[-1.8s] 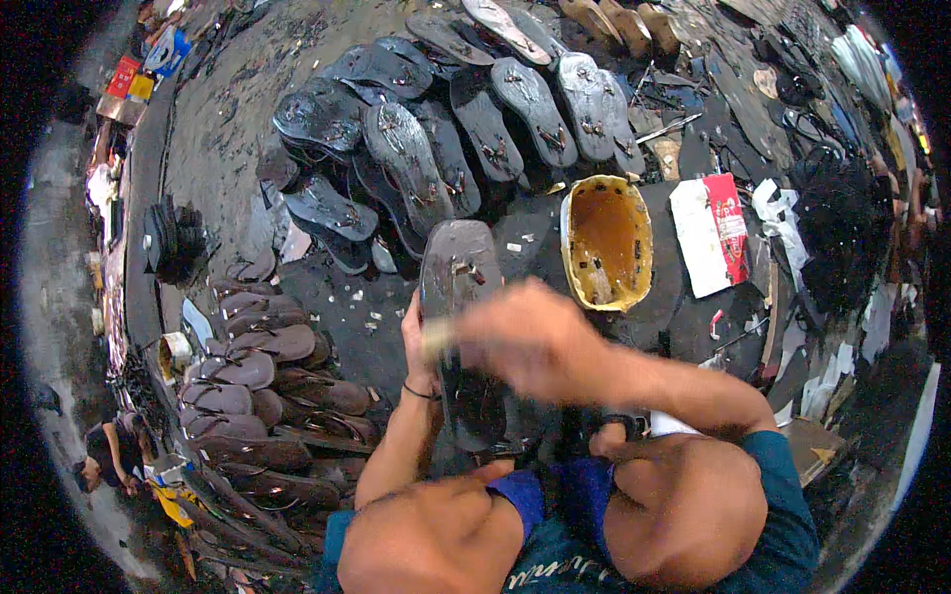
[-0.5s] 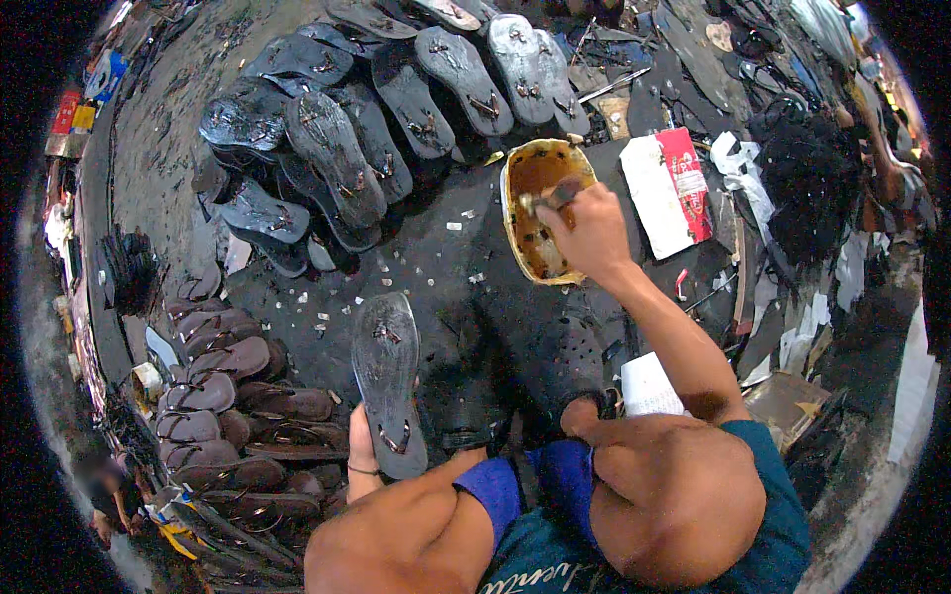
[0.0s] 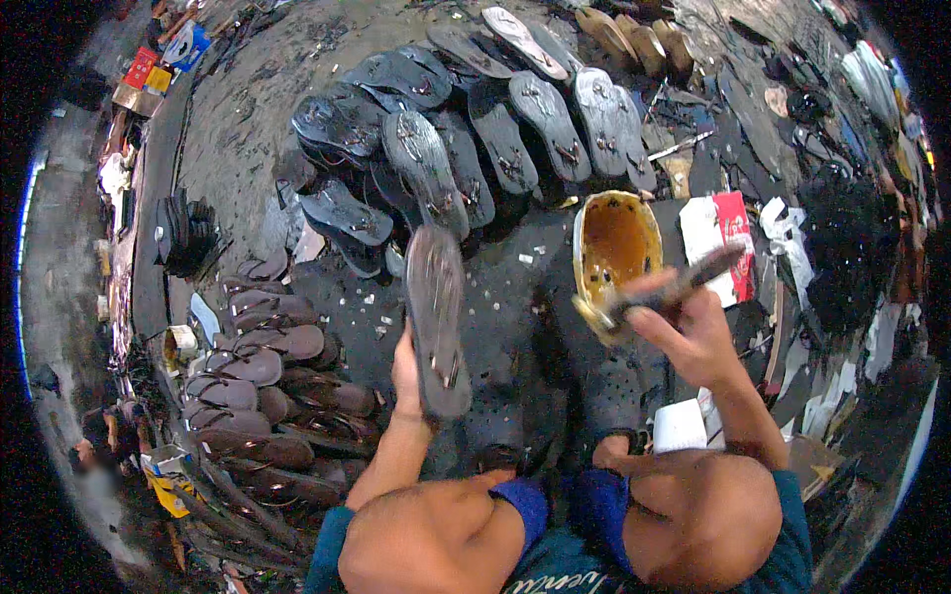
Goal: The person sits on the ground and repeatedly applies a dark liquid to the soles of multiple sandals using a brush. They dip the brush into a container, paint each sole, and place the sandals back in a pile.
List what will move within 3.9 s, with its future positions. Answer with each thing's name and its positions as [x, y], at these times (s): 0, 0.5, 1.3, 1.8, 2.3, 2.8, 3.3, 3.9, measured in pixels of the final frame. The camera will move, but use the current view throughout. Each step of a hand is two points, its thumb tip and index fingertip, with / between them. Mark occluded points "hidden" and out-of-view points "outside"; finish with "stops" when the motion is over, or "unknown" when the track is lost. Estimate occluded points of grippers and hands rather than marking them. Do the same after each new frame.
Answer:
wooden-handled glue brush: [661, 291] [523, 438] [513, 410] [626, 292] [683, 249] [674, 300] [662, 326] [524, 350]
dark brown flip-flop: [438, 322] [419, 249] [457, 255] [359, 86] stops
dark brown flip-flop: hidden hidden hidden hidden [275, 350] [242, 327] [471, 351] [492, 328]
left hand: [407, 321]/[433, 308] [380, 278]/[431, 258] [419, 261]/[455, 242] [343, 129]/[360, 128] [273, 342]/[267, 334] [233, 352]/[238, 340] [498, 369]/[488, 335] [450, 297]/[487, 280]
right hand: [633, 318]/[628, 296] [523, 421]/[489, 402] [512, 419]/[473, 397] [613, 305]/[613, 295] [670, 260]/[676, 245] [662, 301]/[674, 292] [656, 336]/[669, 328] [530, 319]/[505, 298]

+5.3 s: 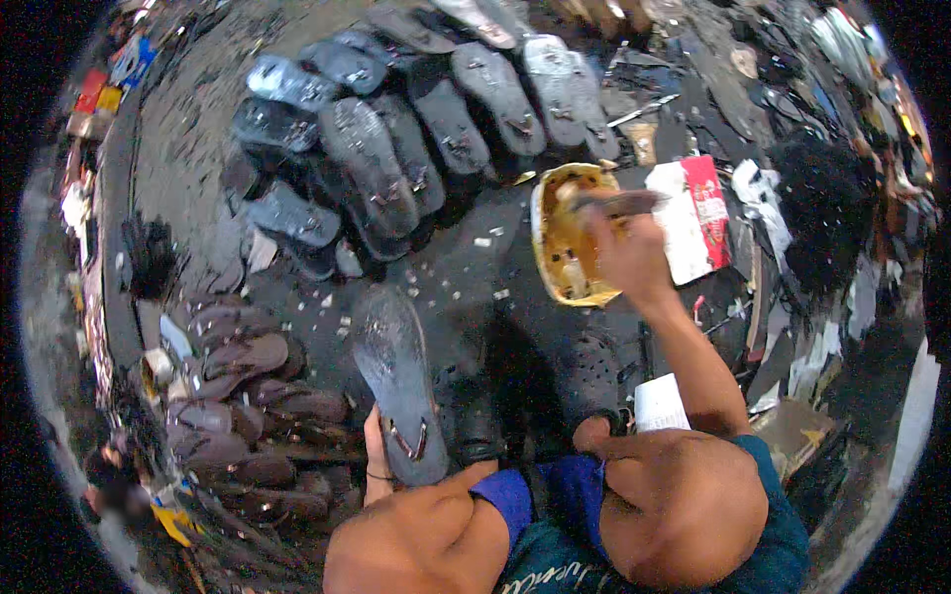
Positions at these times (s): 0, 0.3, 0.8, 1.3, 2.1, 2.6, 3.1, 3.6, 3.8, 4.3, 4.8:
wooden-handled glue brush: [609, 202] [633, 320] [479, 376] [455, 312] [533, 325] [638, 230] [681, 251] [529, 273] [465, 388] [463, 246] [473, 387]
dark brown flip-flop: [398, 383] [368, 357] [370, 257] [439, 265] [256, 273] [213, 219] stops
dark brown flip-flop: hidden hidden hidden hidden [214, 367] [214, 367] [370, 351] [449, 341] [440, 340] [458, 331] [370, 335]
left hand: [346, 388]/[372, 363] [351, 381]/[380, 359] [358, 297]/[405, 274] [382, 281]/[433, 269] [251, 285]/[262, 265] [255, 289]/[248, 293] [388, 384]/[372, 359] [406, 289]/[437, 268] [381, 295]/[434, 271] [378, 311]/[424, 271] [318, 324]/[367, 279]
right hand: [594, 221]/[600, 208] [633, 335]/[631, 314] [470, 359]/[436, 335] [458, 359]/[417, 336] [511, 353]/[507, 335] [611, 236]/[615, 225] [643, 282]/[650, 272] [493, 307]/[485, 271] [461, 347]/[431, 333] [462, 288]/[454, 264] [469, 395]/[452, 380]

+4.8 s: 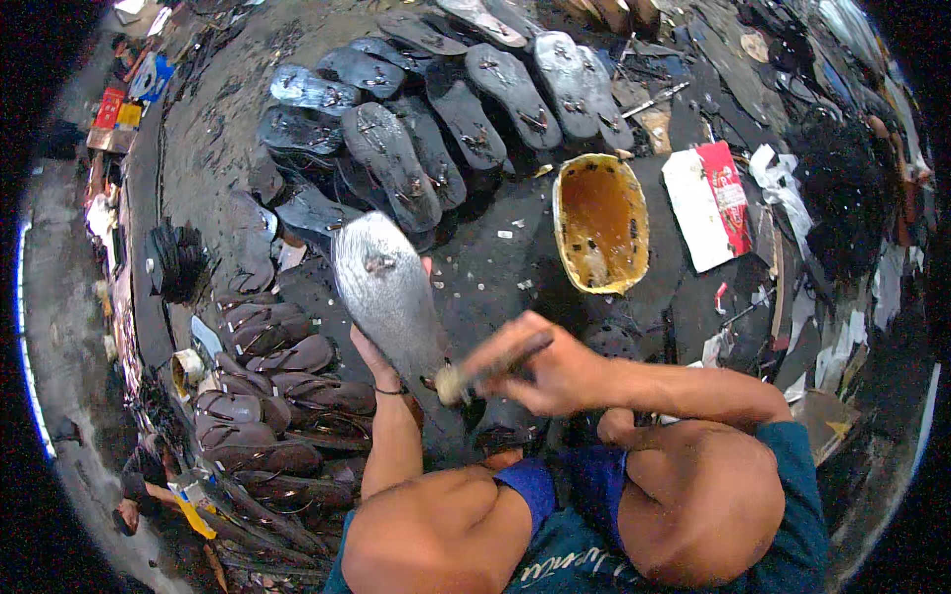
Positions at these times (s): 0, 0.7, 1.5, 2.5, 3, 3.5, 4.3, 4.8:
wooden-handled glue brush: [493, 367] [651, 284] [486, 350] [612, 266] [656, 211] [627, 264] [486, 345] [492, 268]
dark brown flip-flop: [398, 324] [415, 341] [394, 246] [296, 260] stops
dark brown flip-flop: hidden hidden hidden [281, 328] [259, 344] [461, 328] [440, 315] [437, 316]
left hand: [350, 316]/[396, 273] [398, 343]/[427, 332] [369, 280]/[406, 253] [307, 283]/[307, 276] [250, 352]/[248, 353] [493, 323]/[473, 288] [394, 299]/[436, 271] [376, 305]/[423, 263]
right hand: [490, 374]/[474, 360] [652, 309]/[656, 294] [483, 368]/[452, 350] [586, 281]/[585, 272] [650, 227]/[655, 217] [600, 295]/[595, 279] [481, 327]/[469, 303] [492, 293]/[483, 271]

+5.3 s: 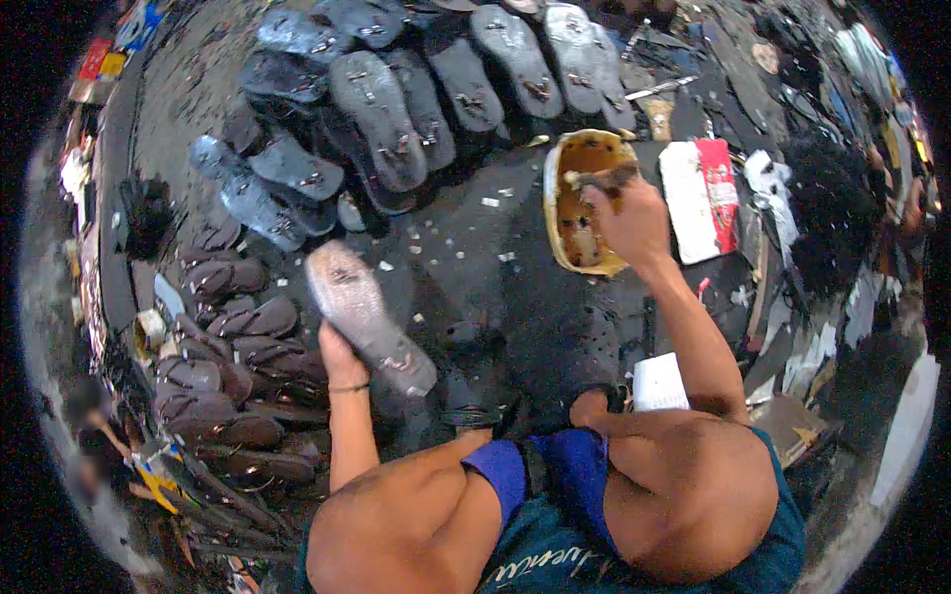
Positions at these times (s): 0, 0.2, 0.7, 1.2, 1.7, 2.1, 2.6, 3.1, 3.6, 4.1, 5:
wooden-handled glue brush: [599, 180] [647, 227] [672, 237] [631, 237] [431, 266] [469, 408] [469, 348] [560, 277] [658, 203] [666, 233] [460, 245]
dark brown flip-flop: [369, 319] [368, 337] [382, 337] [336, 317] [390, 227] [347, 216] [397, 208] [403, 66] outside stops
dark brown flip-flop: hidden hidden hidden hidden hidden hidden hidden hidden [207, 280] [221, 305] [463, 298]
left hand: [330, 312]/[350, 295] [328, 326]/[339, 314] [354, 342]/[361, 328] [316, 336]/[339, 315] [340, 248]/[381, 218] [318, 235]/[362, 207] [342, 224]/[376, 207] [373, 86]/[398, 74] [344, 158]/[346, 149] [213, 306]/[221, 305] [397, 254]/[447, 232]
right hand: [597, 190]/[610, 182] [639, 234]/[650, 223] [644, 260]/[654, 246] [600, 265]/[595, 240] [437, 298]/[403, 262] [462, 378]/[425, 353] [468, 374]/[421, 349] [537, 305]/[537, 286] [630, 212]/[637, 199] [652, 251]/[659, 239] [481, 260]/[458, 239]

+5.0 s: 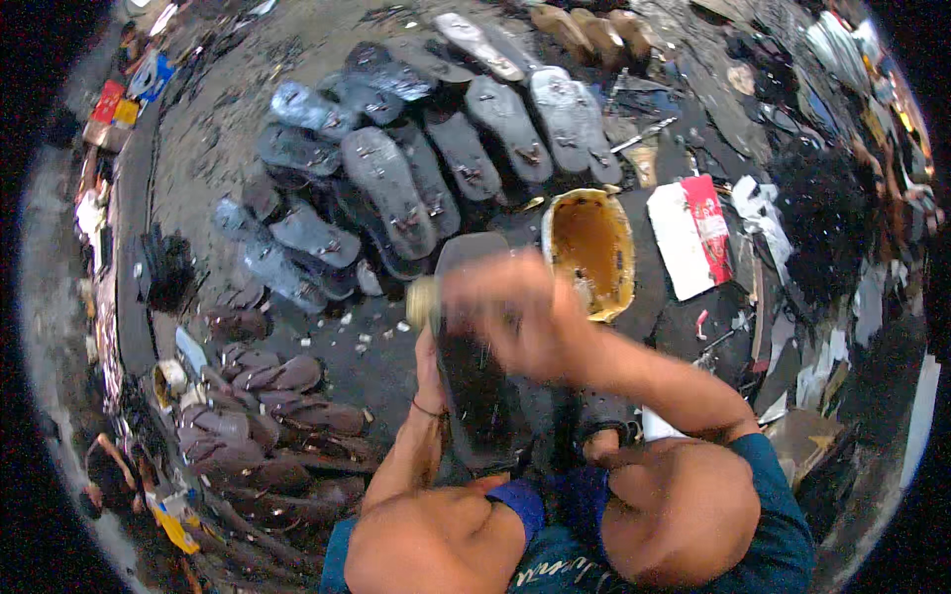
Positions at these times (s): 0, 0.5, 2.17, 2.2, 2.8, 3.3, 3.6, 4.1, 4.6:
wooden-handled glue brush: [473, 304] [521, 173] [512, 437] [498, 383] [473, 379] [564, 326] [665, 276] [690, 278] [611, 237]
dark brown flip-flop: [478, 349] [477, 351] [388, 278] [390, 285] [427, 291] [409, 149] stops
dark brown flip-flop: [235, 321] [235, 321] [235, 321] [235, 321] [235, 321] [235, 321] [235, 321] [250, 308] [325, 385]
left hand: [419, 312]/[463, 292] [420, 326]/[465, 300] [365, 305]/[392, 290] [372, 301]/[402, 287] [387, 294]/[421, 274] [413, 182]/[416, 172] [285, 260]/[276, 265] [258, 309]/[244, 325] [346, 427]/[314, 407]
right hand: [491, 316]/[470, 299] [490, 225]/[492, 205] [499, 426]/[466, 422] [493, 402]/[465, 391] [482, 422]/[438, 399] [548, 341]/[549, 326] [640, 283]/[641, 274] [656, 283]/[660, 275] [597, 244]/[608, 230]

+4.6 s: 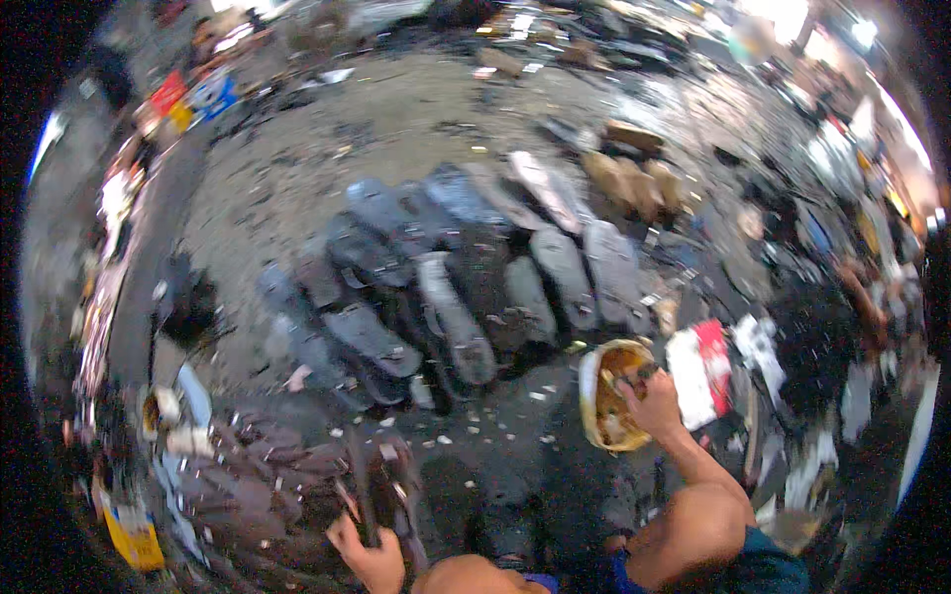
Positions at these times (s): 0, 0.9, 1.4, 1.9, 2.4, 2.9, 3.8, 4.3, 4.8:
wooden-handled glue brush: [635, 379] [545, 463] [552, 469] [547, 488] [652, 381] [666, 437] [563, 413] [559, 498] [632, 381]
dark brown flip-flop: [361, 487] [494, 467] [511, 465] [451, 444] [459, 500] [471, 440] [532, 410] [421, 362] [409, 340]
dark brown flip-flop: [401, 490] [401, 490] [401, 490] [401, 490] [401, 490] [401, 490] [401, 490] [401, 490] [444, 514]
left hand: [372, 526]/[339, 503] [455, 423]/[482, 411] [461, 430]/[496, 411] [404, 425]/[430, 406] [396, 526]/[417, 514] [439, 436]/[471, 430] [476, 407]/[500, 393] [391, 369]/[417, 354] [459, 536]/[445, 528]
right hand: [623, 384]/[632, 372] [540, 463]/[535, 446] [557, 464]/[553, 447] [542, 487]/[532, 477] [628, 390]/[632, 378] [650, 464]/[645, 448] [552, 460]/[534, 441] [553, 516]/[537, 500] [631, 391]/[636, 381]

